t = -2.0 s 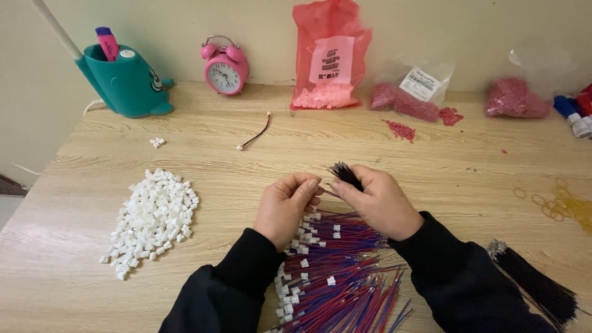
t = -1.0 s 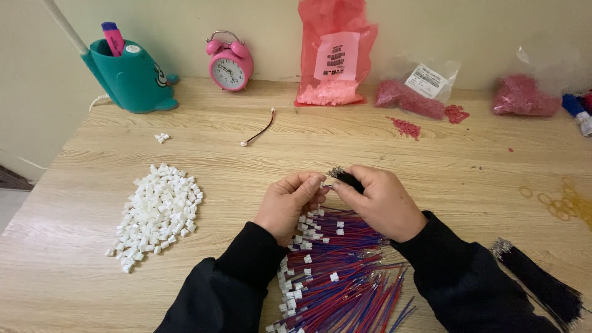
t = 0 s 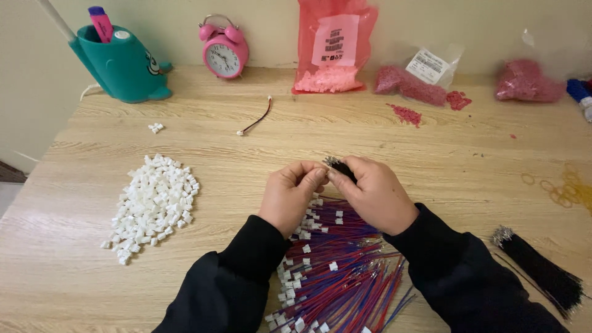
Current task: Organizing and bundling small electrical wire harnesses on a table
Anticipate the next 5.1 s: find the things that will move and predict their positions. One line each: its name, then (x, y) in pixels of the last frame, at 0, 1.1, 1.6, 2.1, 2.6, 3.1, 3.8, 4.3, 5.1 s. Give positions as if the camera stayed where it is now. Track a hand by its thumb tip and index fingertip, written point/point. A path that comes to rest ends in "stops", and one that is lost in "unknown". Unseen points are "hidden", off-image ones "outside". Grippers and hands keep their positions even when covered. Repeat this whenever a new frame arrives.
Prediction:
bundle of black wires: (343, 169) (346, 182) (365, 179) (366, 176) (362, 179) (349, 171) (354, 172) (349, 175) (349, 175)
red-blue wire harness with white connector: (327, 176) (327, 157) stops
red-blue wire harness with white connector: hidden hidden (351, 209) (343, 210) (335, 187) (325, 184) stops
left hand: (324, 170)/(328, 170) (318, 197)/(323, 183) (332, 205)/(335, 196) (321, 203)/(321, 197) (312, 189)/(320, 176) (319, 179)/(319, 171) (312, 179)/(315, 168) (313, 176)/(321, 174) (311, 176)/(319, 172)
right hand: (332, 169)/(338, 175) (334, 188)/(341, 186) (349, 178)/(351, 190) (351, 179)/(350, 180) (347, 182)/(342, 184) (331, 180)/(329, 179) (341, 179)/(342, 180) (334, 183)/(342, 182) (332, 184)/(341, 181)

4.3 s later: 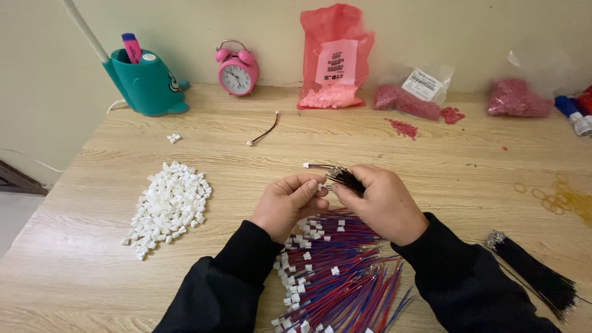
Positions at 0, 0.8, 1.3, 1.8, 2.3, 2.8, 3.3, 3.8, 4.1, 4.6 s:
bundle of black wires: (349, 179) (349, 179) (349, 180) (349, 178) (346, 183) (354, 168) (385, 147) (351, 175) stops
red-blue wire harness with white connector: hidden hidden hidden hidden hidden hidden hidden (344, 210) (342, 201) (341, 197)
left hand: (316, 182)/(324, 180) (314, 181)/(321, 179) (315, 182)/(323, 180) (313, 181)/(321, 179) (316, 182)/(322, 181) (320, 177)/(323, 174) (316, 191)/(315, 177) (324, 212)/(327, 208) (328, 216)/(328, 211) (326, 200)/(329, 185)
right hand: (335, 187)/(342, 186) (333, 187)/(341, 185) (331, 186)/(337, 186) (332, 186)/(336, 183) (331, 188)/(338, 186) (345, 169)/(346, 182) (377, 143)/(379, 156) (343, 176)/(346, 186) (345, 178)/(346, 184) (339, 183)/(339, 183)

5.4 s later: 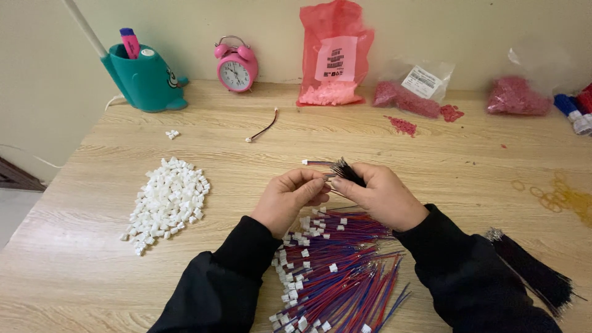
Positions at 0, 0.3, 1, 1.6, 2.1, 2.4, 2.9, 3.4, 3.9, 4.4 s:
bundle of black wires: (350, 173) (353, 173) (351, 175) (352, 171) (379, 153) (351, 172) (349, 179) stops
red-blue wire harness with white connector: (335, 189) (330, 183) (329, 183) (330, 177) (332, 174) (332, 174) hidden hidden hidden hidden
red-blue wire harness with white connector: hidden hidden hidden hidden (353, 208) (341, 208) (328, 191) (327, 188) stops
left hand: (322, 181)/(325, 177) (317, 180)/(322, 173) (317, 181)/(321, 174) (324, 178)/(326, 172) (310, 192)/(315, 171) (319, 213)/(320, 205) (318, 193)/(320, 184) (323, 187)/(323, 184) (313, 181)/(320, 178) (315, 181)/(321, 178)
right hand: (333, 178)/(333, 181) (337, 183)/(338, 183) (338, 183)/(341, 186) (337, 172)/(341, 184) (368, 154)/(375, 168) (342, 176)/(345, 181) (328, 181)/(328, 186) (327, 186)/(326, 183) (335, 182)/(333, 185) (333, 180)/(337, 189)

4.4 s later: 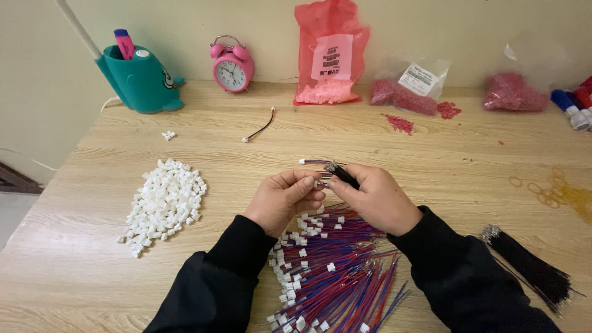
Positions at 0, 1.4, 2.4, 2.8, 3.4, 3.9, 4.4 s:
bundle of black wires: (344, 175) (366, 156) (341, 182) (342, 179) (343, 179) (343, 178) (339, 182)
red-blue wire harness with white connector: (325, 185) (330, 174) hidden hidden hidden hidden hidden
red-blue wire harness with white connector: hidden (338, 200) (320, 186) stops
left hand: (312, 180)/(319, 178) (303, 193)/(308, 179) (313, 192)/(313, 182) (316, 190)/(316, 183) stops
right hand: (330, 180)/(334, 188) (357, 156)/(362, 167) (325, 188)/(326, 190) (328, 185)/(327, 187) (330, 185)/(334, 187) (329, 186)/(335, 186) (319, 183)/(326, 186)

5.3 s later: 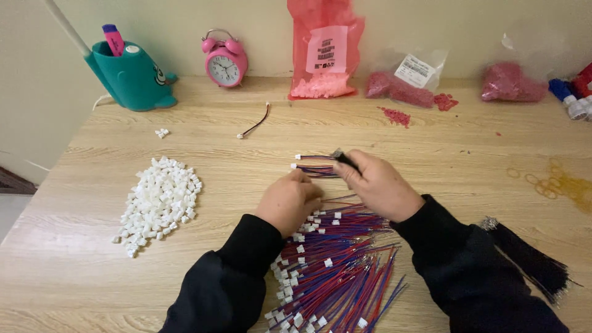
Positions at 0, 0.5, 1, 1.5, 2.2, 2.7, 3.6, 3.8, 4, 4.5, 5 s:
bundle of black wires: (347, 161) (343, 171) (344, 169) (344, 169) (343, 169) (341, 169) (374, 140) (356, 149) (352, 156) (350, 159) (348, 168)
red-blue wire harness with white connector: (339, 198) (325, 185) (333, 191) (323, 179) (324, 177) (324, 177) (325, 171) (325, 171) hidden hidden hidden
red-blue wire harness with white connector: hidden hidden hidden hidden hidden hidden hidden hidden (357, 212) (355, 214) (325, 180)
left hand: (321, 204)/(322, 194) (315, 190)/(319, 180) (317, 181)/(319, 178) (311, 178)/(317, 170) (313, 177)/(316, 169) (314, 178)/(318, 170) (305, 177)/(306, 160) (335, 216)/(335, 199) (342, 221)/(342, 210) (343, 221)/(343, 215) (321, 175)/(321, 164)
right hand: (338, 163)/(342, 174) (322, 175)/(330, 183) (326, 175)/(325, 177) (330, 177)/(330, 179) (332, 174)/(337, 182) (330, 178)/(336, 181) (365, 141)/(369, 156) (348, 149)/(349, 160) (345, 157)/(346, 165) (343, 160)/(343, 168) (330, 173)/(335, 180)

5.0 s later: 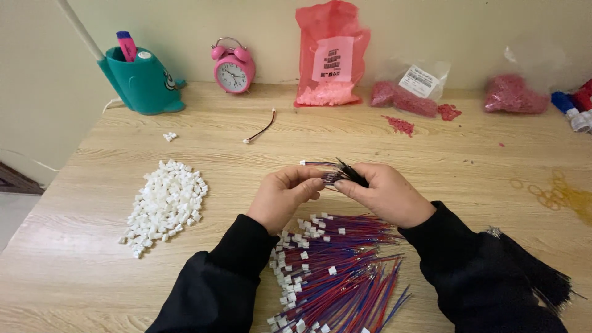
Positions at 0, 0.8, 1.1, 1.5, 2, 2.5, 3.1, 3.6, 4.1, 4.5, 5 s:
bundle of black wires: (352, 175) (351, 173) (351, 171) (348, 173) (348, 176) (347, 175) (343, 179) (343, 179) (341, 176) (378, 149) (358, 158)
left hand: (325, 181)/(326, 170) (316, 180)/(322, 174) (315, 180)/(320, 173) (316, 180)/(320, 172) (318, 182)/(321, 174) (315, 180)/(320, 173) (318, 183)/(322, 176) (320, 182)/(324, 175) (319, 182)/(323, 174) (310, 184)/(315, 168) (347, 236)/(341, 229)
right hand: (335, 179)/(340, 187) (334, 180)/(332, 181) (334, 178)/(336, 182) (337, 182)/(337, 183) (336, 181)/(340, 185) (335, 179)/(342, 184) (332, 184)/(335, 187) (335, 182)/(335, 183) (331, 180)/(335, 185) (367, 150)/(375, 160) (353, 162)/(357, 168)

